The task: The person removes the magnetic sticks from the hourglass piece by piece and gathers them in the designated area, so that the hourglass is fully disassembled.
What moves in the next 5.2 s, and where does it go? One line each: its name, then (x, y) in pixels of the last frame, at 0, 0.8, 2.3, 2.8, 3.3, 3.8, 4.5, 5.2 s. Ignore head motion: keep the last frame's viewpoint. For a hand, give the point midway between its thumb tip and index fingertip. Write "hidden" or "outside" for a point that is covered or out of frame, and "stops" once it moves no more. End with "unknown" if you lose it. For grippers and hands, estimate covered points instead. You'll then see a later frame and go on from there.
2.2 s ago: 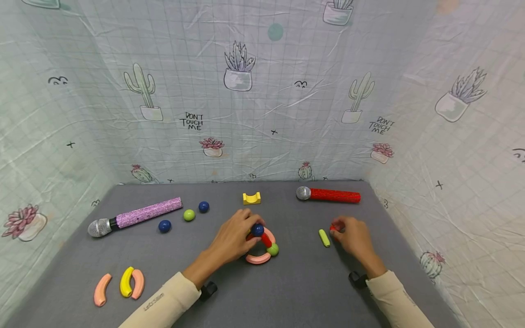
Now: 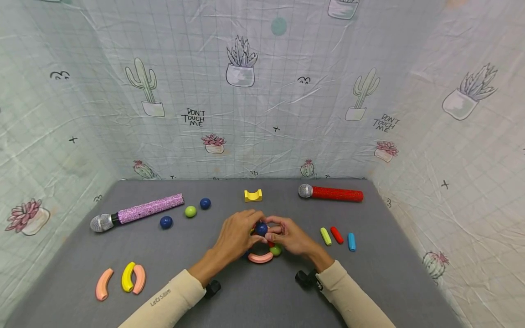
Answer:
short red magnetic stick: (271, 243) (271, 243) (271, 243) (271, 243) (271, 243) (270, 235) (313, 222) (341, 224)
dark blue magnetic ball: (261, 229) (261, 228) (214, 199) stops
left hand: (265, 233) (265, 232) (215, 199) (231, 209) (247, 244) stops
right hand: (261, 231) (261, 230) (260, 229) (262, 232) (266, 242) (268, 241) (311, 225) (343, 227)

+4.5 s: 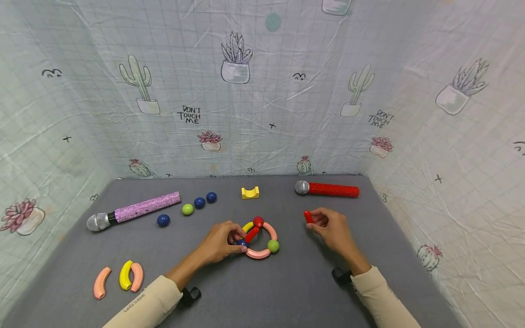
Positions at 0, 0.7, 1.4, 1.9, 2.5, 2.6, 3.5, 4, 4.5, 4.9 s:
short red magnetic stick: (309, 218) (337, 219) stops
short red magnetic stick: (258, 222) (258, 222) (258, 222) (258, 220) (265, 214) (274, 211) (351, 211) (356, 222) (360, 226) (360, 226)
right hand: (308, 221) (339, 222) (275, 224) (254, 223) (263, 218) (270, 215) (350, 215) (354, 221) (296, 220) (254, 233)

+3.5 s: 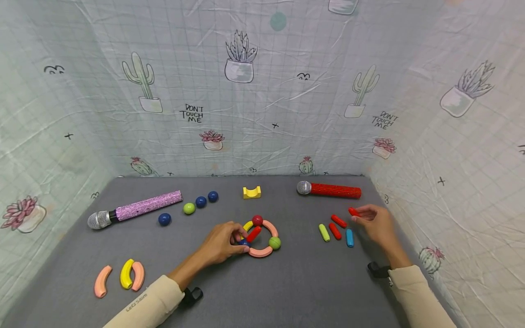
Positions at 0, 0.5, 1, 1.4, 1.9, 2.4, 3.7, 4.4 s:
short red magnetic stick: (354, 212) (358, 223) (363, 227) stops
short red magnetic stick: (253, 234) (253, 234) (253, 234) (253, 234) (252, 235) (283, 220) hidden (357, 228)
right hand: (352, 216) (356, 223) (298, 221) (256, 233) (248, 234) (283, 216) (312, 221) (256, 255)

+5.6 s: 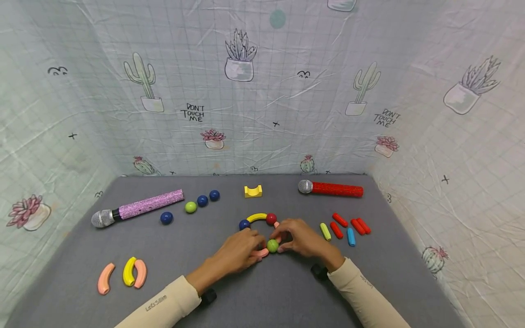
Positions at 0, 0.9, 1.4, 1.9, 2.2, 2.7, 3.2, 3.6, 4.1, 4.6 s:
curved pink magnetic stick: (260, 254) (184, 253) (158, 263) (153, 266) stops
curved pink magnetic stick: (277, 226) (279, 234) (273, 243) (264, 249) (261, 252) (257, 255) (254, 254) (251, 253) (250, 253) (253, 256)
green magnetic ball: (272, 245) (270, 245) (257, 244) (250, 240) (247, 242) (241, 244) (216, 215) (216, 207) stops
red magnetic ball: (272, 219) (274, 219) (280, 230) (280, 239) (276, 245) (273, 248) (272, 250) (268, 251) stops
curved yellow magnetic stick: (257, 217) (260, 215) (270, 216) (278, 221) (276, 224) (276, 229) (278, 239) (277, 240) stops
dark blue magnetic ball: (244, 225) (247, 220) (256, 214) (270, 216) (267, 219) (269, 222) (269, 223) (271, 224) stops
left hand: (261, 254) (192, 251) (166, 260) (183, 249) (231, 242) (245, 248) (219, 218) (216, 211) (237, 228) (255, 256)
right hand: (272, 247) (276, 232) (274, 236) (273, 245) (269, 250) (264, 254) (270, 250) (270, 253) stops

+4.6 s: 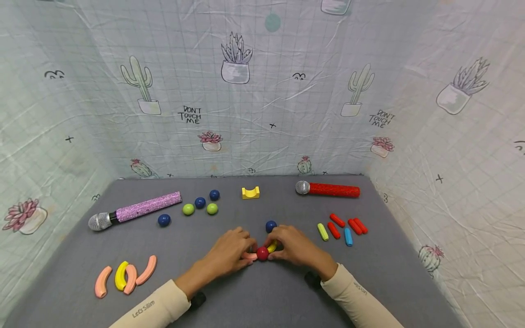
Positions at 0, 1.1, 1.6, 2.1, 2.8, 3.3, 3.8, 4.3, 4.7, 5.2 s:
curved pink magnetic stick: (250, 257) (168, 260) (164, 265) (159, 269) (159, 269) (159, 269) (159, 269) (159, 269) (159, 269) hidden
red magnetic ball: (262, 253) (259, 254) (250, 254) (242, 251) (223, 210) (225, 200) stops
curved yellow magnetic stick: (273, 244) (273, 245) (266, 253) (257, 257) (249, 257) (246, 260) (243, 261) (246, 258) (243, 265) (194, 268)
dark blue magnetic ball: (271, 226) (272, 228) (276, 239) (271, 245) (266, 251) (263, 255) (261, 254) (261, 251) (259, 250) (254, 245)
left hand: (252, 257) (175, 261) (205, 251) (247, 256) (228, 214) (226, 201) (235, 213) (247, 260) (245, 266) (197, 270)
right hand: (265, 255) (270, 241) (267, 245) (263, 251) (259, 257) (257, 259) (256, 257) (256, 255) (255, 252) (248, 247)

